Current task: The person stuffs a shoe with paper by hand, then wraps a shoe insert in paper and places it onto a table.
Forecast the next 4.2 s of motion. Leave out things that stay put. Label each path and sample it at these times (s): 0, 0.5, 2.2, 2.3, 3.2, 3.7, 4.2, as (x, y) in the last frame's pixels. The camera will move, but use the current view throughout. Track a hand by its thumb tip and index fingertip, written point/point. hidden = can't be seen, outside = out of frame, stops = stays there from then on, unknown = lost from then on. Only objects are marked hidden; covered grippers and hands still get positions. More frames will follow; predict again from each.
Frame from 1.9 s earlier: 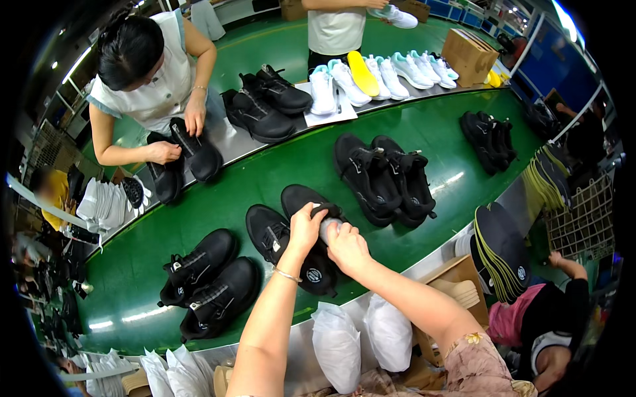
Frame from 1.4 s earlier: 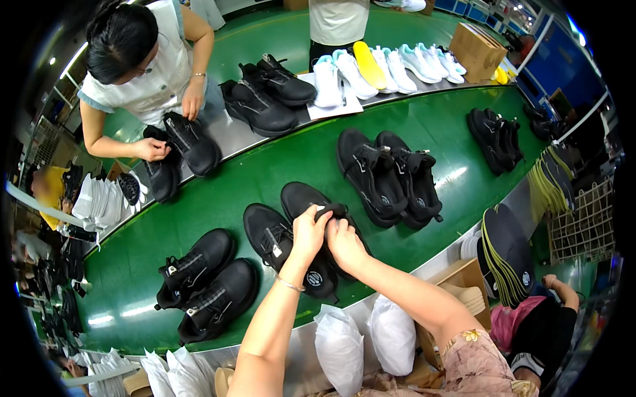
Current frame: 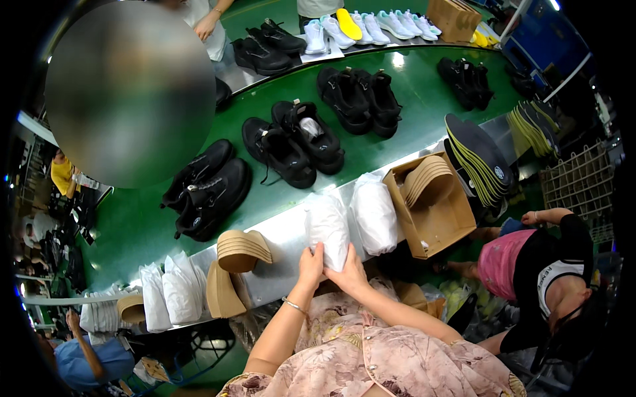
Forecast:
black sneaker: (278, 152) (278, 152) (257, 147) stops
white paper-wrapped shoe insert: (328, 230) (319, 235) hidden hidden hidden hidden (263, 151)
white paper-wrapped shoe insert: hidden hidden (328, 225) (328, 225) (328, 225) (328, 225) (341, 226)
left hand: (319, 243)/(315, 248) (294, 211)/(322, 208) (276, 142)/(271, 139) (276, 142)/(271, 139) (272, 140)/(265, 142) (296, 142)/(283, 128) (333, 235)/(329, 247)
right hand: (323, 270)/(354, 244) (344, 270)/(340, 240) (280, 164)/(278, 149) (280, 165)/(278, 149) (268, 164)/(271, 151) (358, 225)/(362, 213) (342, 263)/(363, 236)

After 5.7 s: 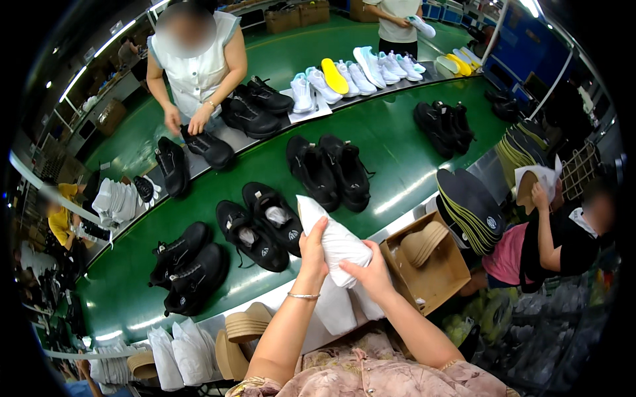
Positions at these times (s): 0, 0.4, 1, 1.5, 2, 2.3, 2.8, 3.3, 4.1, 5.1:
black sneaker: (312, 172) (312, 172) (303, 163) (300, 168) (299, 173) (299, 176) (312, 187) (290, 189) stops
black sneaker: (345, 172) (345, 172) (345, 172) (345, 172) (345, 172) (345, 172) (345, 172) (345, 172) (345, 172) (320, 169)
white paper-wrapped shoe insert: (333, 243) (339, 193) (315, 172) hidden hidden hidden (294, 182) stops
white paper-wrapped shoe insert: (367, 276) (367, 276) (367, 276) (367, 276) (367, 276) (367, 276) (367, 276) (373, 274) (364, 271) (333, 182)
left hand: (323, 219)/(325, 219) (312, 168)/(292, 161) (314, 162)/(310, 163) (310, 166)/(306, 166) (308, 164)/(302, 167) (308, 164)/(303, 165) (306, 163)/(295, 156) (370, 281)/(360, 287) (353, 248)/(362, 250) (331, 167)/(330, 155)
right hand: (343, 263)/(358, 242) (347, 209)/(370, 196) (318, 189)/(323, 173) (313, 185)/(317, 176) (312, 186)/(314, 174) (311, 184)/(313, 173) (384, 267)/(384, 260) (366, 314)/(391, 292) (369, 305)/(381, 284) (335, 197)/(349, 186)

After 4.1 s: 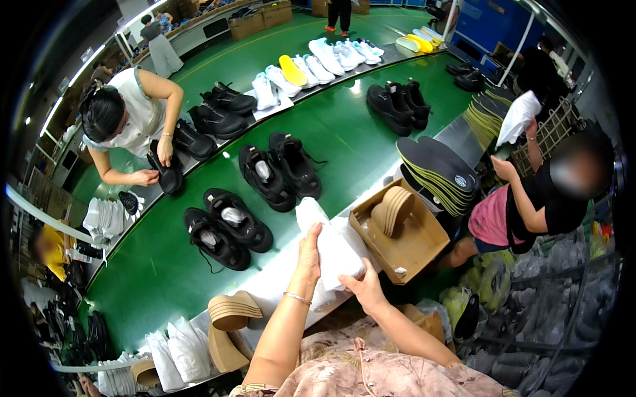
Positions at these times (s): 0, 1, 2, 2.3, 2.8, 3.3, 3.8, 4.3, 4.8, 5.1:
black sneaker: (295, 166) (283, 159) (287, 168) (284, 167) (275, 176) stops
black sneaker: (390, 109) (390, 109) (390, 109) (390, 109) (390, 109) (390, 109) (390, 109) (390, 109) (390, 109) (373, 116)
white paper-wrapped shoe insert: (329, 244) (293, 167) (287, 163) (285, 162) (274, 171) stops
white paper-wrapped shoe insert: (307, 274) (307, 274) (307, 274) (307, 274) (307, 274) (305, 268) (341, 227) (393, 186) (455, 151) (450, 139)
left hand: (315, 223)/(327, 226) (292, 155)/(290, 143) (291, 156)/(289, 155) (287, 153)/(285, 151) (291, 246)/(278, 241) (294, 266)/(298, 273) (336, 220)/(343, 219) (393, 173)/(394, 177) (394, 135)/(395, 122) (386, 141)/(385, 134)
right hand: (337, 277)/(351, 256) (297, 181)/(309, 169) (290, 172)/(295, 167) (290, 174)/(294, 157) (320, 307)/(333, 285) (311, 301)/(328, 277) (356, 269)/(368, 238) (406, 215)/(418, 199) (466, 172)/(476, 167) (460, 160)/(471, 156)

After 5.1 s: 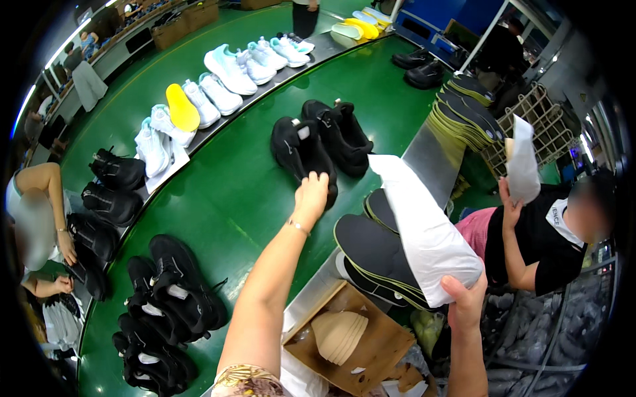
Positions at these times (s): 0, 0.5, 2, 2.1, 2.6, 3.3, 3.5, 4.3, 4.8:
black sneaker: (303, 159) (266, 213) (263, 217) (262, 223) (249, 243) stops
white paper-wrapped shoe insert: (427, 230) (316, 245) hidden (259, 221) (250, 248) stops
white paper-wrapped shoe insert: (297, 372) (297, 372) (297, 372) (297, 372) (297, 372) (291, 359) (288, 362) (286, 365) (282, 365)
left hand: (325, 194)/(323, 183) (259, 232)/(240, 218) (261, 204)/(258, 201) (257, 206)/(252, 203) (246, 330)/(233, 325) (274, 366)/(281, 364) (270, 367)/(279, 364) (269, 367)/(275, 361) (269, 372)/(272, 366)
right hand: (443, 279)/(458, 253) (345, 258)/(363, 227) (265, 224)/(273, 210) (269, 226)/(273, 208) (397, 379)/(395, 365) (303, 388)/(311, 369) (304, 386)/(314, 367) (302, 390)/(308, 363) (298, 388)/(307, 363)

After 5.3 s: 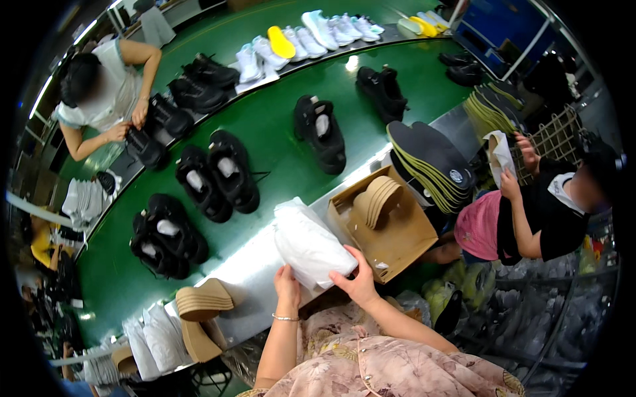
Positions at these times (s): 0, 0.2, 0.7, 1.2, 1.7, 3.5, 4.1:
black sneaker: (382, 92) (382, 92) (382, 92) (382, 92) (382, 92) (352, 109) (350, 115)
white paper-wrapped shoe insert: (313, 243) (323, 224) (338, 152) (357, 107) (431, 101) hidden (355, 108)
left hand: (287, 263)/(290, 261) (282, 256)/(273, 259) (308, 147)/(342, 150) (350, 108)/(355, 115) (397, 107)/(391, 98) (354, 101)/(350, 102) (332, 86)/(320, 73)
right hand: (333, 275)/(346, 248) (339, 270)/(360, 237) (359, 203)/(372, 171) (366, 140)/(387, 132) (434, 117)/(442, 122) (353, 120)/(362, 118) (446, 69)/(441, 61)

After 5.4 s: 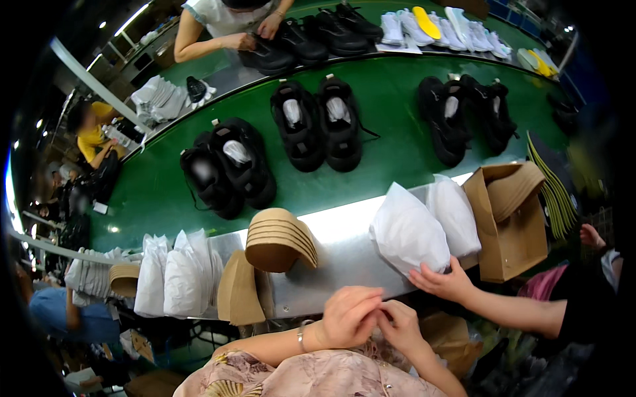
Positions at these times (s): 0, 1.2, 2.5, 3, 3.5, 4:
brown cardboard shoe insert: (280, 236) (280, 236) (393, 386) (392, 345) (387, 343) (388, 341)
left hand: (368, 305)/(375, 295) (237, 231)/(236, 215) (417, 365)/(414, 358) (399, 328)/(401, 335) (394, 328)/(391, 337) (397, 326)/(395, 333)
right hand: (378, 312)/(379, 308) (320, 253)/(317, 246) (436, 386)/(455, 385) (419, 374)/(420, 372) (423, 356)/(422, 363) (431, 353)/(423, 355)

